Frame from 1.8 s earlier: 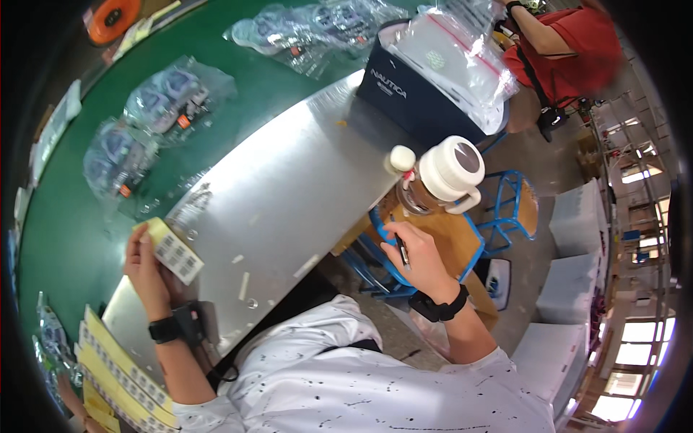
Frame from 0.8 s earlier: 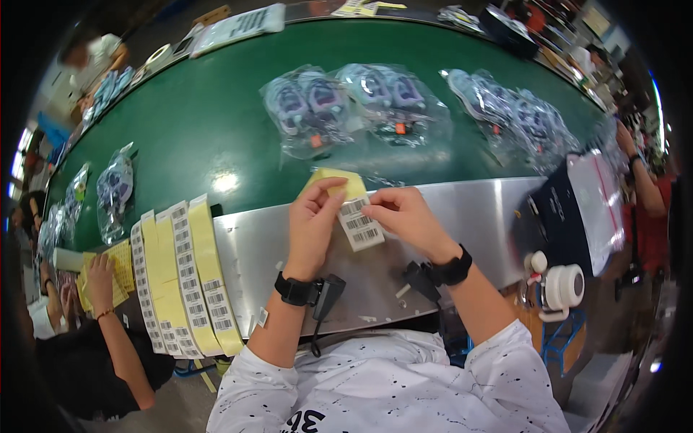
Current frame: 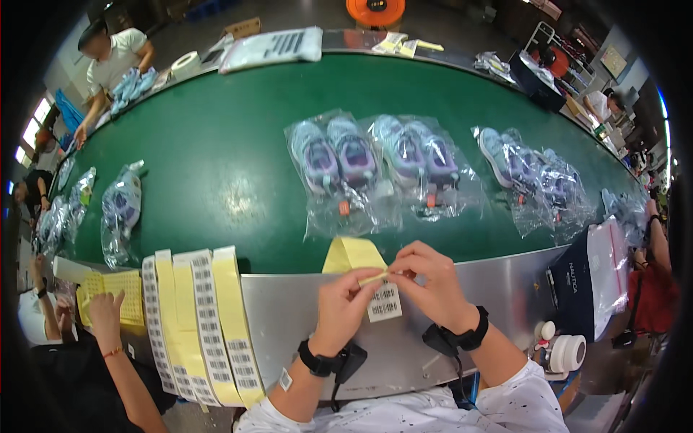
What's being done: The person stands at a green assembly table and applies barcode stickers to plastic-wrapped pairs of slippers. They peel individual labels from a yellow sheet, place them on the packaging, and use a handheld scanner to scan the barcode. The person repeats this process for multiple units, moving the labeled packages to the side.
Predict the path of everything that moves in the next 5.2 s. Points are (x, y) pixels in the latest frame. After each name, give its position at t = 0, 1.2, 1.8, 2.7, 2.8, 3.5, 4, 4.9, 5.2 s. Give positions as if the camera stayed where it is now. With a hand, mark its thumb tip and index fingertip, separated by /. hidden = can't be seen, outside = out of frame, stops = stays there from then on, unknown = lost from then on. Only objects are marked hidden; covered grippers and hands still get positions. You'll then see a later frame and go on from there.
yellow backing strip with a few barcode labels: (363, 265) (367, 268) (372, 266) (369, 255) (370, 252) (382, 253) (384, 255) (401, 239) (396, 244)
bagged pair of blue shoes: (337, 162) (337, 162) (337, 162) (314, 167) (317, 166) (311, 162) stops
white barcode sticker: (376, 281) (418, 121) (411, 126) (443, 132) stops
white barcode sticker: hidden hidden hidden hidden hidden (416, 278) (425, 283) (376, 102) (343, 116)
left hand: (375, 284)/(376, 271) (380, 297)/(376, 278) (389, 298)/(385, 279) (390, 285)/(381, 267) (390, 284)/(382, 267) (401, 282)/(399, 270) (412, 285)/(414, 275) (432, 280)/(414, 259) (431, 287)/(414, 265)
right hand: (396, 279)/(395, 274) (421, 121)/(424, 122) (412, 130)/(423, 128) (336, 132)/(351, 124) (340, 131)/(356, 123) (419, 272)/(413, 261) (428, 278)/(428, 272) (366, 110)/(366, 113) (340, 119)/(338, 123)

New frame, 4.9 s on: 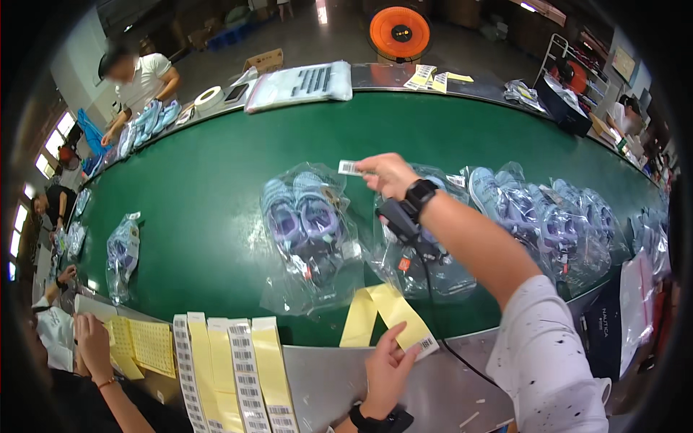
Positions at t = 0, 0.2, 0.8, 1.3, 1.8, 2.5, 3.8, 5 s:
yellow backing strip with a few barcode labels: (386, 306) (382, 310) (383, 310) (386, 308) (388, 310) (426, 331) (412, 317) (416, 319)
bagged pair of blue shoes: (424, 233) (424, 233) (424, 233) (424, 233) (424, 233) (365, 214) (260, 200) (260, 200)
white barcode sticker: (350, 168) (328, 175) (312, 167) (299, 166) (296, 171) (274, 181) (274, 181) hidden
white barcode sticker: (424, 345) (423, 350) (425, 352) (428, 351) (430, 352) (465, 382) (437, 350) (444, 353)
left hand: (415, 349)/(400, 326) (415, 354)/(399, 331) (415, 356)/(402, 332) (420, 354)/(406, 330) (421, 356)/(408, 331) (461, 373)/(466, 361) (427, 354)/(428, 332) (437, 354)/(436, 340)
right hand: (352, 166)/(353, 167) (332, 172)/(332, 175) (320, 162)/(320, 161) (304, 160)/(310, 158) (304, 163)/(303, 164) (382, 215)/(392, 187) (451, 339)/(444, 322) (459, 349)/(457, 343)

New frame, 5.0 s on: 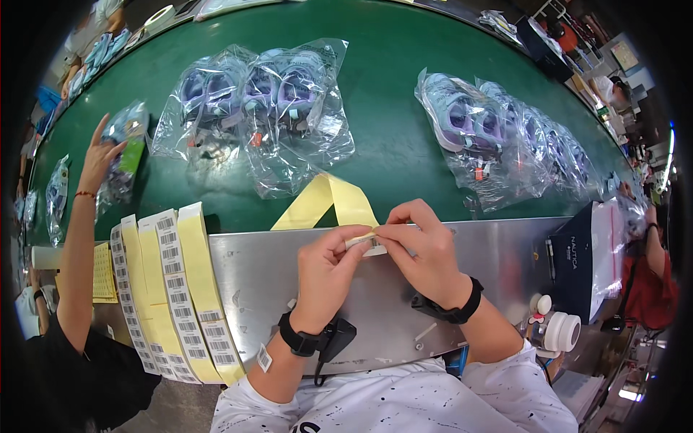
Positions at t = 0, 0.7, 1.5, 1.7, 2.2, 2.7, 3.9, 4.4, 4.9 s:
yellow backing strip with a few barcode labels: (338, 199) (353, 198) (340, 177) (326, 183) (330, 183) (332, 191) (242, 388) stops
white barcode sticker: (371, 245) (381, 240) (385, 214) (361, 54) (313, 47) (240, 50) stops
left hand: (363, 245)/(364, 229) (378, 237)/(379, 221) (378, 226)/(368, 200) (367, 225)/(353, 202) (376, 233)/(361, 208) (368, 222)/(364, 205) (253, 391)/(252, 390) (198, 386)/(194, 384) (165, 365)/(146, 359)
right hand: (386, 240)/(383, 230) (402, 245)/(399, 229) (399, 194)/(403, 187) (377, 56)/(380, 59) (318, 43)/(320, 45) (382, 63)/(372, 51) (368, 310)/(359, 304) (339, 327)/(331, 321) (321, 340)/(315, 334)

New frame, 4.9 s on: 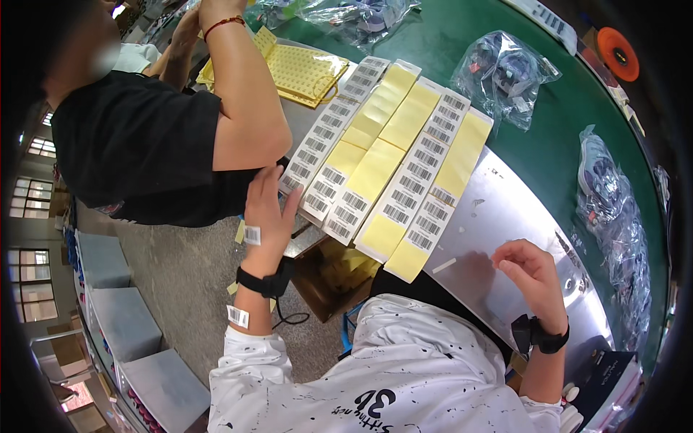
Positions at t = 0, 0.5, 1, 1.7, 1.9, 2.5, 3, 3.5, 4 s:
long barcode label strip: (331, 123) (332, 121) (385, 152) (484, 246) (490, 243) (498, 245) (494, 251) (531, 284) (542, 286)
long barcode label strip: hidden hidden hidden hidden hidden (502, 246) (505, 244) (476, 197) (488, 199)
left hand: (298, 191)/(282, 170) (299, 177)/(283, 166) (371, 210)/(377, 207) (462, 179)/(491, 179) (477, 185)/(497, 179) (492, 198)/(500, 193) (458, 156)/(471, 163) (463, 186)/(452, 170) (573, 245)/(579, 216)
right hand: (504, 264)/(499, 259) (488, 264)/(484, 256) (460, 246)/(446, 245) (505, 278)/(482, 283) (510, 277)/(487, 286) (515, 292)/(505, 302) (513, 309)/(509, 317) (532, 315)/(525, 305) (563, 299)/(567, 281)

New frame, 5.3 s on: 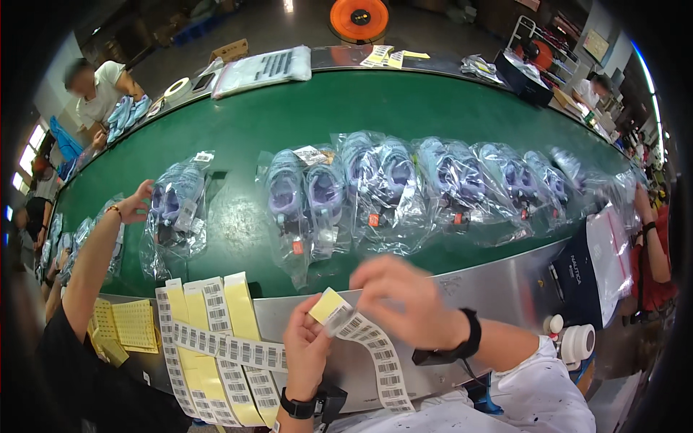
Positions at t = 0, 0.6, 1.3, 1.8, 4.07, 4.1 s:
long barcode label strip: (374, 341) (381, 347) (384, 343) (388, 345) (396, 333) (395, 331)
bagged pair of blue shoes: (305, 197) (240, 200) (138, 206) stops
white barcode sticker: hidden (259, 135) (273, 151) (170, 172) stops
white barcode sticker: hidden (354, 301) (348, 281) (359, 293) (334, 126) (332, 125)
left hand: (338, 324)/(324, 299) (364, 325)/(350, 301) (370, 333)/(358, 310) (365, 324)/(349, 299) (375, 317)/(356, 292) (375, 317)/(356, 292)
right hand: (367, 290)/(364, 282) (272, 162)/(280, 142) (279, 152)/(283, 154) (278, 135)/(286, 134) (340, 123)/(343, 122) (337, 124)/(341, 124)

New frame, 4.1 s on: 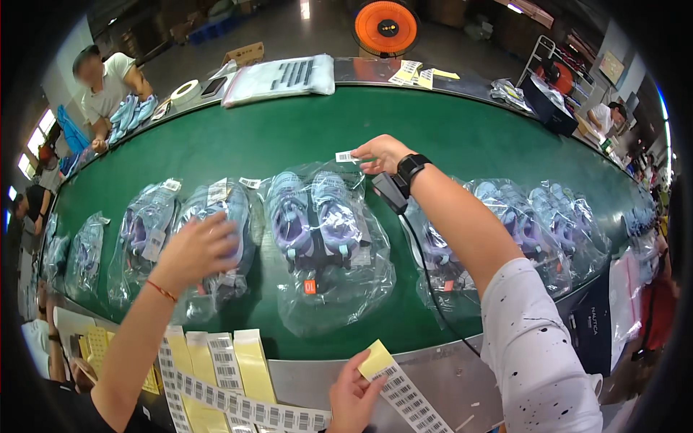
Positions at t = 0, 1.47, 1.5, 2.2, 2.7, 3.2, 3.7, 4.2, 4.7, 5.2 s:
long barcode label strip: (403, 393) (416, 413) (416, 414) (425, 395) (419, 411) (419, 405) (420, 403) (420, 408) (433, 402) (428, 393)
bagged pair of blue shoes: (511, 222) (511, 222) (511, 222) (511, 222) (511, 222) (511, 222) (473, 237) (409, 249) stops
white barcode sticker: (346, 156) (337, 171) stops
white barcode sticker: (386, 373) (392, 377) (392, 377) (420, 206) (373, 184) (368, 187) (369, 190) hidden hidden hidden
white barcode sticker: hidden hidden hidden (395, 369) (397, 375) (399, 381) (405, 374) (400, 375) (408, 378) (416, 183)
left hand: (384, 379)/(366, 352) (380, 376)/(378, 360) (380, 376)/(378, 361) (389, 376)/(376, 350) (384, 380)/(383, 367) (389, 375)/(385, 356) (394, 377)/(388, 356) (390, 378)/(386, 360) (400, 381)/(392, 355) (397, 380)/(383, 352)
right hand: (352, 153)/(356, 153) (401, 371)/(400, 363) (402, 371)/(401, 364) (428, 211)/(427, 213) (384, 180)/(385, 185) (371, 186)/(385, 179) (485, 232)/(490, 210) (412, 362)/(410, 351) (425, 374)/(427, 370) (425, 183)/(421, 184)

